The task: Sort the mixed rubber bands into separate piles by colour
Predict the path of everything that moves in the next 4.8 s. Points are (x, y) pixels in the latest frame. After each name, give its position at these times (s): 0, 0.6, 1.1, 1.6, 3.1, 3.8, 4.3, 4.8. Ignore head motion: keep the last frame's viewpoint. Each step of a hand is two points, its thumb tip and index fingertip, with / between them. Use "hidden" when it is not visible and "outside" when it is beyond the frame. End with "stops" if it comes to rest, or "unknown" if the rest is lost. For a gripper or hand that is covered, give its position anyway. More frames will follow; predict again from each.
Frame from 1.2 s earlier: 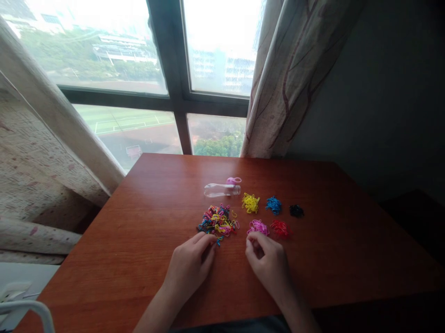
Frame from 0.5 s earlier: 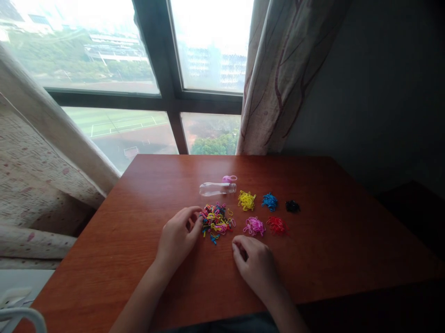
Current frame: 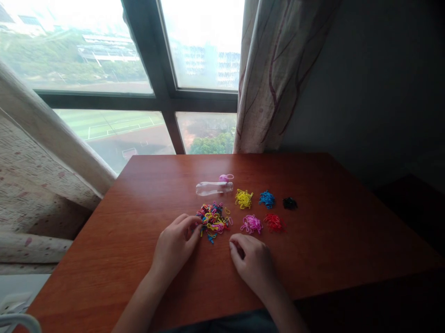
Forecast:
red rubber band: (202, 225) (202, 231) (222, 246) (273, 222) hidden hidden hidden hidden
black rubber band: hidden hidden (192, 228) (192, 228) (193, 231) (208, 241) (215, 250) (225, 243)
left hand: (200, 227)/(202, 226) (199, 236)/(201, 236) (216, 249)/(221, 251) (201, 243)/(207, 242) (190, 236)/(191, 234) (203, 247)/(208, 246) (206, 252)/(214, 252) (204, 249)/(212, 248)
right hand: (235, 244)/(231, 248) (236, 244)/(230, 248) (229, 250)/(224, 246) (276, 229)/(272, 228) (237, 246)/(230, 247) (233, 248)/(227, 245) (222, 253)/(217, 250) (231, 248)/(227, 249)

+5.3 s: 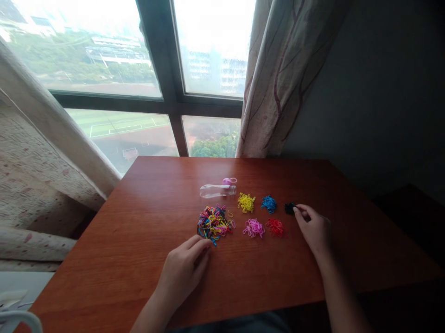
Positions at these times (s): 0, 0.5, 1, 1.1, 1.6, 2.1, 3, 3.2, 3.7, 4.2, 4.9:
yellow rubber band: hidden hidden hidden hidden (217, 230) (216, 231) (243, 198) hidden hidden hidden hidden
left hand: (206, 251)/(213, 249) (206, 250)/(213, 249) (208, 247)/(212, 246) (209, 245)/(214, 242) (214, 237)/(217, 240) (213, 235)/(215, 236) (242, 202)/(244, 202) (234, 209)/(235, 212) (204, 240)/(207, 241) stops
right hand: (296, 208)/(296, 208) (295, 208)/(296, 207) (275, 228)/(272, 225) (261, 239)/(255, 237) (243, 250)/(238, 249) (241, 251)/(235, 252) (242, 250)/(234, 250) (242, 250)/(234, 250) (237, 246)/(230, 243) (221, 244)/(216, 240) (225, 246)/(221, 250)

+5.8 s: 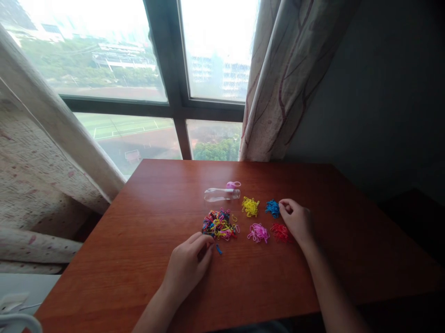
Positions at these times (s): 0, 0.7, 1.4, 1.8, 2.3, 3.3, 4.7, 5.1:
yellow rubber band: hidden hidden (220, 230) (219, 233) (245, 207) hidden hidden hidden
left hand: (211, 246)/(214, 248) (210, 246)/(213, 247) (218, 236)/(221, 232) (213, 239)/(219, 236) (240, 211)/(243, 213) (234, 211)/(238, 211) (209, 253)/(214, 252) (209, 253)/(214, 252)
right hand: (281, 204)/(280, 205) (243, 241)/(238, 243) (239, 248)/(233, 250) (239, 249)/(233, 251) (239, 249)/(232, 252) (239, 250)/(232, 252) (237, 246)/(232, 249) (236, 247)/(232, 251)

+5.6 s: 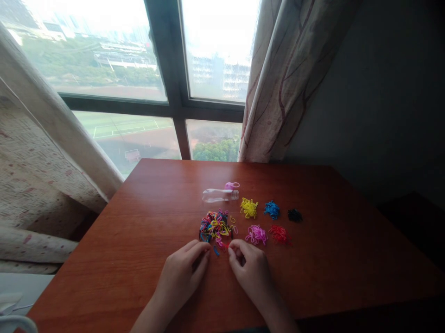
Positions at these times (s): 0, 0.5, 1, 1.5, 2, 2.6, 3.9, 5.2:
red rubber band: (227, 246) (227, 247) (253, 241) (287, 236) hidden hidden hidden hidden
blue rubber band: (216, 252) (216, 252) (216, 252) (216, 252) (216, 252) (216, 252) (216, 251) (277, 207)
right hand: (233, 250)/(229, 252) (234, 249)/(229, 253) (257, 245)/(253, 247) (290, 237)/(289, 238) (283, 243)/(281, 242) (244, 253)/(239, 256) (219, 261)/(218, 262) (279, 205)/(278, 207)

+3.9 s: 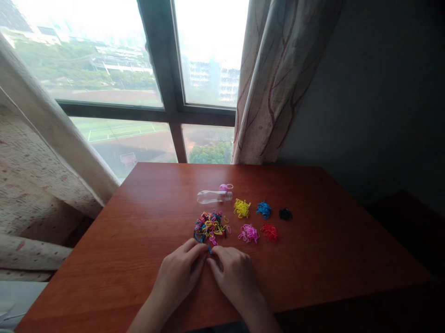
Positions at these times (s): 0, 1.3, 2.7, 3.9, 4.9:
blue rubber band: (210, 251) (269, 207) hidden hidden hidden
black rubber band: hidden hidden hidden (199, 244) (286, 217)
left hand: (204, 256)/(209, 256) (203, 255)/(207, 257) (190, 245)/(191, 235) (198, 249)/(200, 251) (210, 262)/(216, 262)
right hand: (213, 260)/(212, 261) (271, 205)/(270, 207) (235, 253)/(230, 254) (235, 252)/(229, 253) (289, 218)/(288, 217)

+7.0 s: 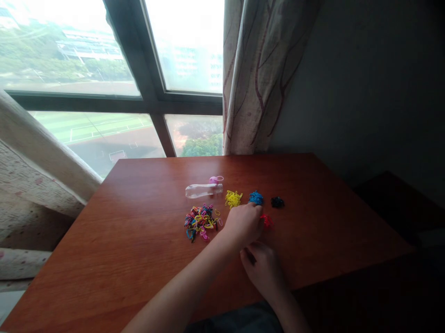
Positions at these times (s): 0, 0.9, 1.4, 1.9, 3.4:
left hand: (262, 220)/(259, 218) (195, 246)/(199, 245) (195, 247)/(200, 246) (196, 247)/(201, 247) (202, 248)/(211, 240)
right hand: (246, 250)/(242, 255) (231, 244)/(224, 243) (225, 233)/(223, 228) (225, 228)/(223, 230) (223, 247)/(219, 251)

